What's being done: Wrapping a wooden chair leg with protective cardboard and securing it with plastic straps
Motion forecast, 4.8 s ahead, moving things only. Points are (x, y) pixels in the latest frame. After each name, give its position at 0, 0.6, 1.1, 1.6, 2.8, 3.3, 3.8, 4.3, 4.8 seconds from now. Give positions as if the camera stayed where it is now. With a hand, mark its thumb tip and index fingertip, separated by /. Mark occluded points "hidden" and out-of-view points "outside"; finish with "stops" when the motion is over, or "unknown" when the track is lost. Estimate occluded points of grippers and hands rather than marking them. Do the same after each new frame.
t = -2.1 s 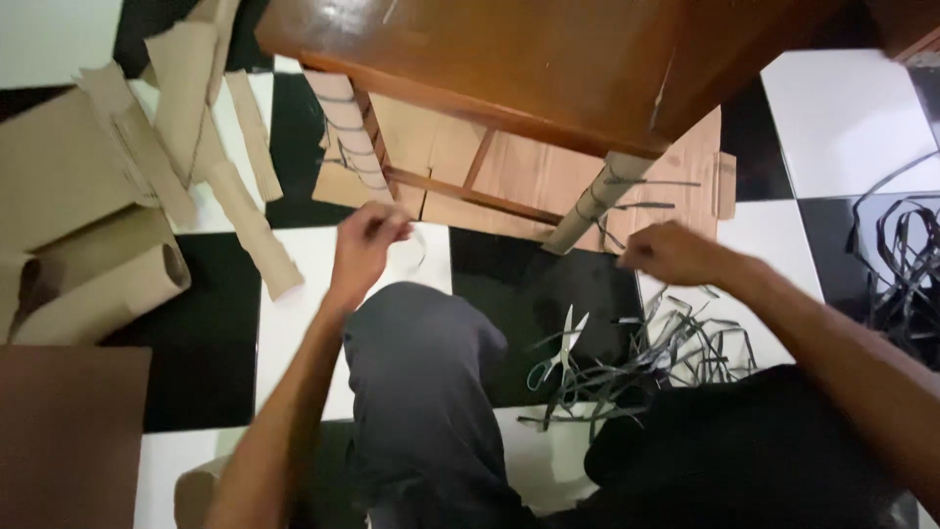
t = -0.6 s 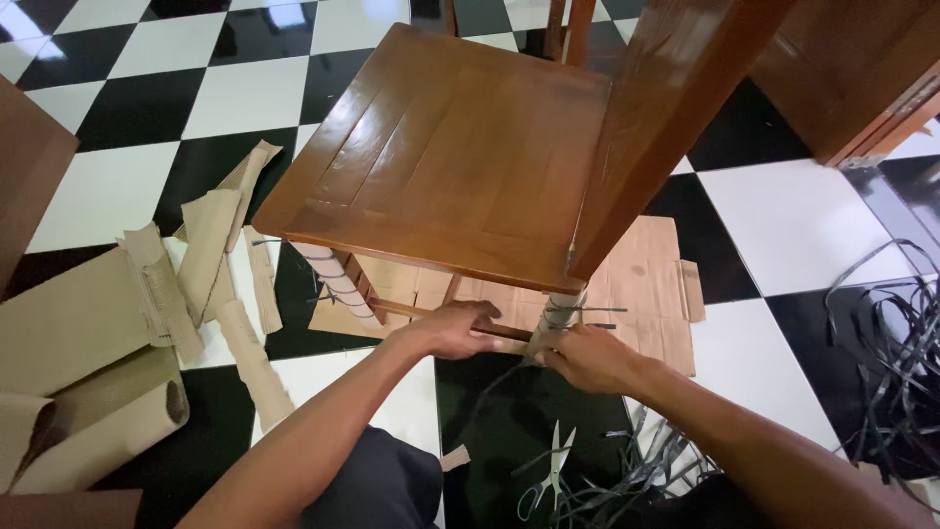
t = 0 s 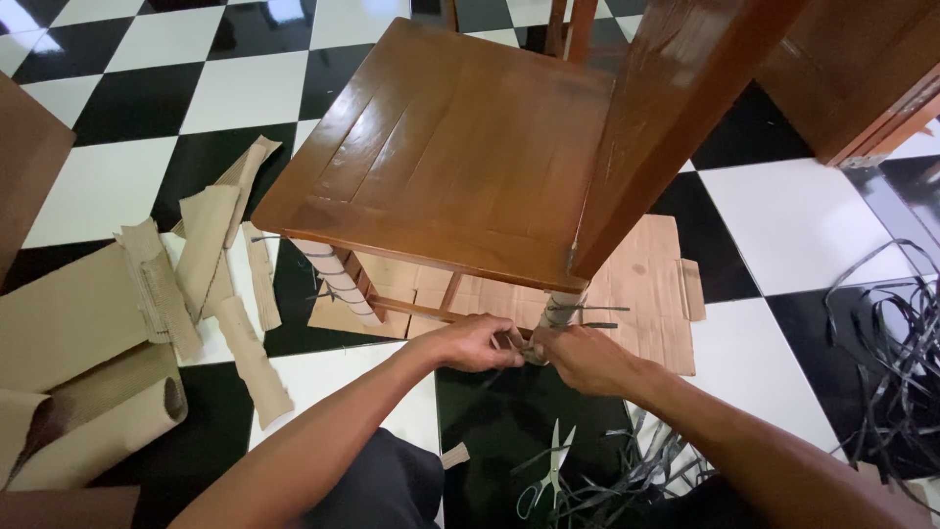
black plastic strap: (510, 357) (491, 371) (511, 343) (512, 333) (511, 335) (512, 341) (581, 343) (558, 331) (538, 336)
left hand: (515, 363)/(517, 350) (507, 349)/(511, 361) (505, 336)/(506, 352) (502, 334)/(503, 348) (493, 333)/(493, 349) (472, 331)/(469, 342) (440, 337)/(439, 334) (512, 316)/(518, 311) (513, 316)/(516, 321)
right hand: (547, 350)/(548, 356) (535, 353)/(532, 343) (533, 348)/(536, 341) (537, 344)/(528, 337) (542, 347)/(540, 350) (570, 358)/(554, 348) (624, 358)/(633, 361) (569, 343)/(566, 338) (562, 335)/(555, 333)

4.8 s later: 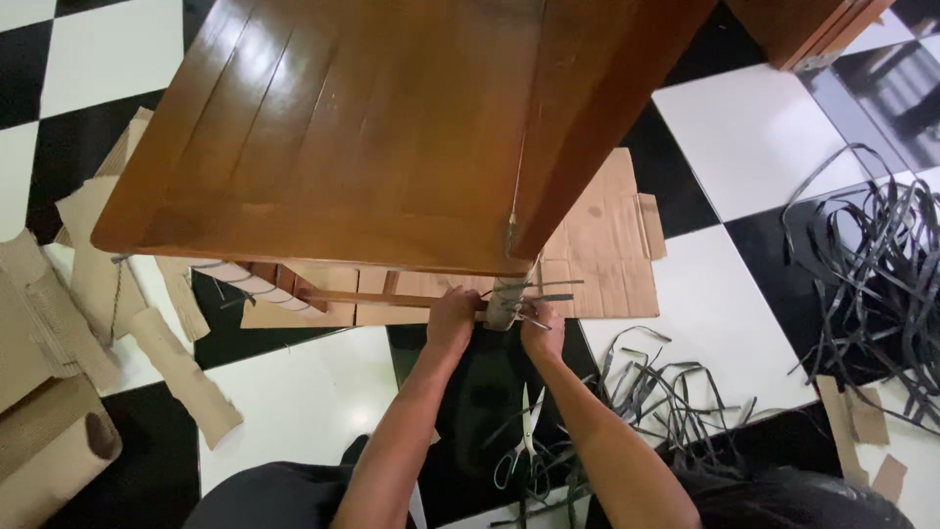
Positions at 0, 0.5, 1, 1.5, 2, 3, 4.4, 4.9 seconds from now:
black plastic strap: (504, 317) (490, 337) (480, 337) (484, 337) (491, 327) (498, 330) stops
left hand: (472, 302)/(477, 306) (467, 335)/(471, 332) (476, 364)/(481, 353) (487, 350)/(488, 352) (485, 332)/(495, 328) (472, 324)/(477, 325) (475, 321)/(470, 323) (479, 315)/(481, 313)
right hand: (529, 310)/(522, 309) (511, 342)/(502, 330) (498, 337)/(494, 335) (492, 342)/(481, 337) (494, 347)/(493, 341) (527, 331)/(525, 338) (520, 325)/(515, 333) (522, 325)/(518, 330)

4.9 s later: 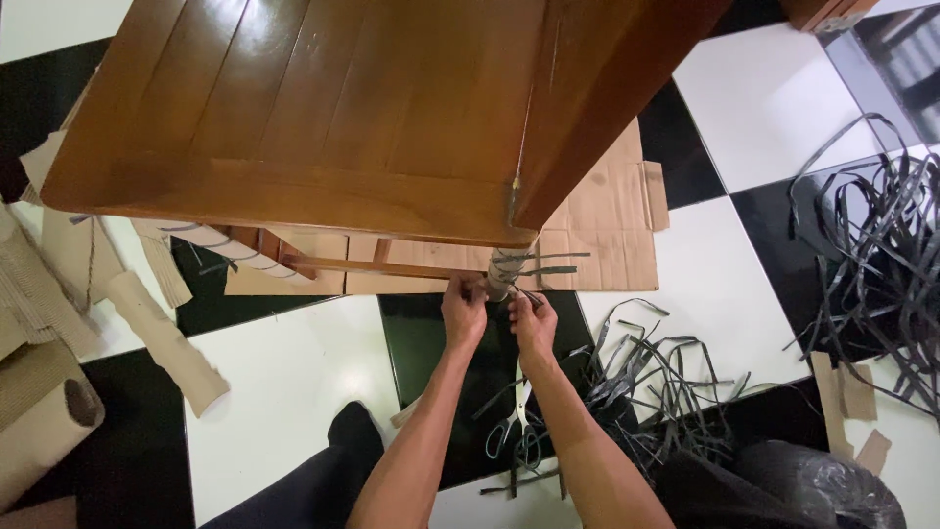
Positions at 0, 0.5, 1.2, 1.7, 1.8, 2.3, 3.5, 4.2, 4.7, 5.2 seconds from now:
left hand: (477, 282)/(478, 281) (494, 293)/(489, 294) (495, 296)/(490, 294) (494, 296)/(491, 300) (495, 294)/(491, 299) (491, 298)/(488, 303) (489, 293)/(486, 300) (495, 296)/(493, 297) stops
right hand: (521, 294)/(517, 300) (508, 301)/(502, 307) (502, 304)/(508, 296) (496, 303)/(496, 302) (494, 304)/(495, 302) (499, 303)/(494, 302) (502, 292)/(501, 301) (503, 291)/(508, 298) (503, 292)/(501, 298) (509, 291)/(514, 305)

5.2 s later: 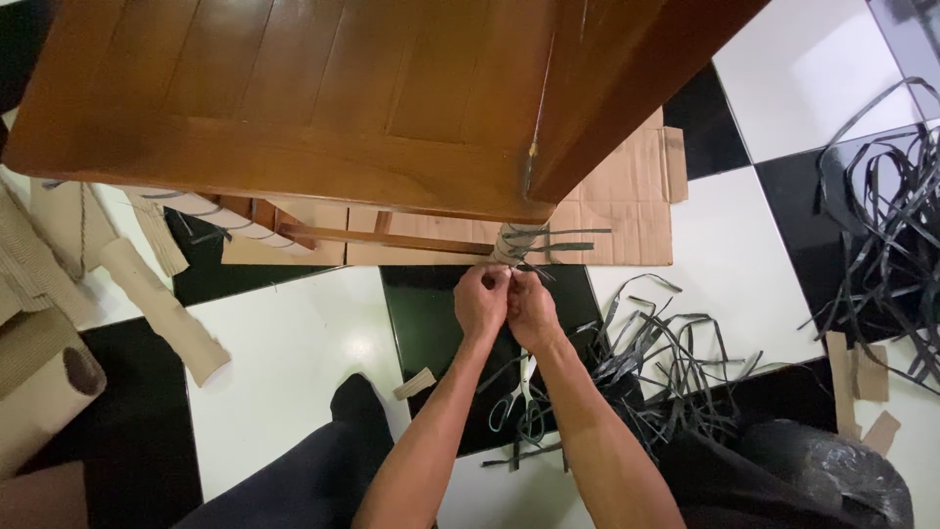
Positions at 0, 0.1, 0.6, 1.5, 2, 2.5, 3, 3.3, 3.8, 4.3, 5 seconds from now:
black plastic strap: hidden hidden hidden hidden hidden hidden hidden hidden (629, 341) (505, 307) (462, 315)
left hand: (507, 272)/(503, 275) (508, 274)/(504, 272) (499, 267)/(500, 273) (514, 276)/(508, 276) (504, 261)/(500, 264) (469, 328)/(467, 329) (485, 335)/(483, 332) (477, 339)/(474, 335) (478, 344)/(475, 341) (488, 324)/(488, 325) (469, 314)/(474, 312)
right hand: (517, 268)/(521, 283) (516, 268)/(517, 277) (515, 276)/(513, 279) (516, 285)/(508, 286) (510, 286)/(499, 287) (502, 348)/(500, 348) (497, 371)/(495, 360) (551, 335)/(557, 327) (597, 333)/(611, 323) (510, 338)/(501, 330) (485, 349)/(481, 351)

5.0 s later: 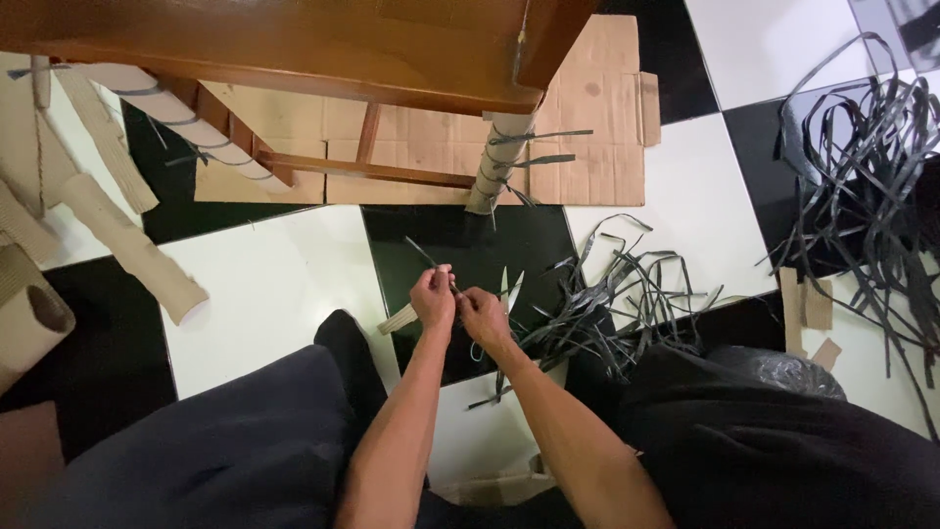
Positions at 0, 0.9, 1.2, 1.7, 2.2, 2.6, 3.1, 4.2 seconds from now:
black plastic strap: (439, 269) (434, 273) (473, 262) (494, 233) (465, 227) (455, 223) stops
left hand: (445, 269)/(450, 268) (436, 266)/(443, 268) (434, 253)/(440, 252) (480, 237)/(465, 213) (460, 238)/(464, 219) (414, 195)/(423, 195) (439, 208)/(442, 214) (441, 237)/(444, 236)
right hand: (461, 299)/(457, 302) (460, 290)/(459, 296) (510, 274)/(503, 274) (511, 225)/(513, 223) (469, 225)/(478, 235) (456, 221)/(476, 230) (476, 220)/(481, 225) (468, 221)/(467, 220)

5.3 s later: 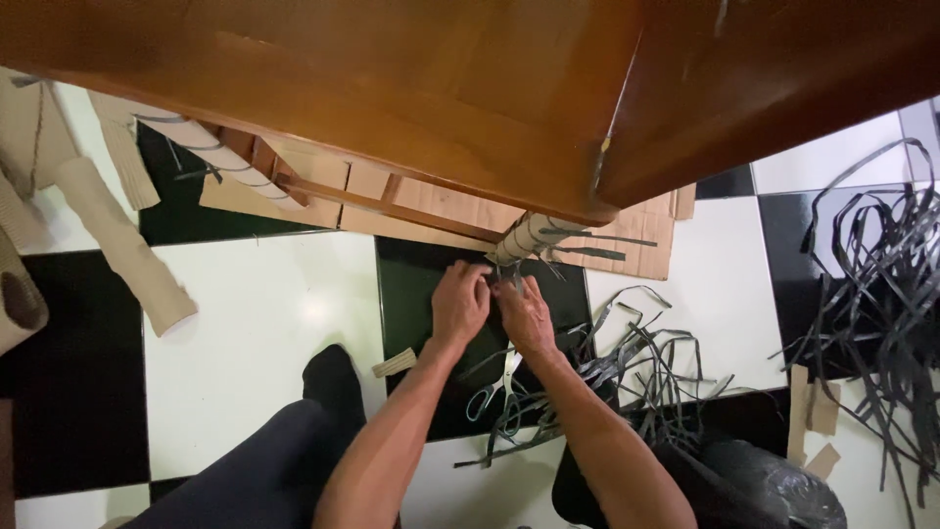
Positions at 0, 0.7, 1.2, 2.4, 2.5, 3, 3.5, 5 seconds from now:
left hand: (486, 285)/(491, 279) (506, 278)/(500, 282) (476, 266)/(475, 266) (471, 252)/(471, 253) (472, 246)/(475, 251) (499, 262)/(495, 274) (511, 280)/(509, 278) (512, 279)/(509, 279)
right hand: (498, 293)/(497, 292) (509, 289)/(512, 291) (530, 282)/(529, 286) (534, 266)/(528, 274) (533, 264)/(528, 275) (531, 273)/(527, 280) (507, 286)/(506, 296) (515, 288)/(517, 285)

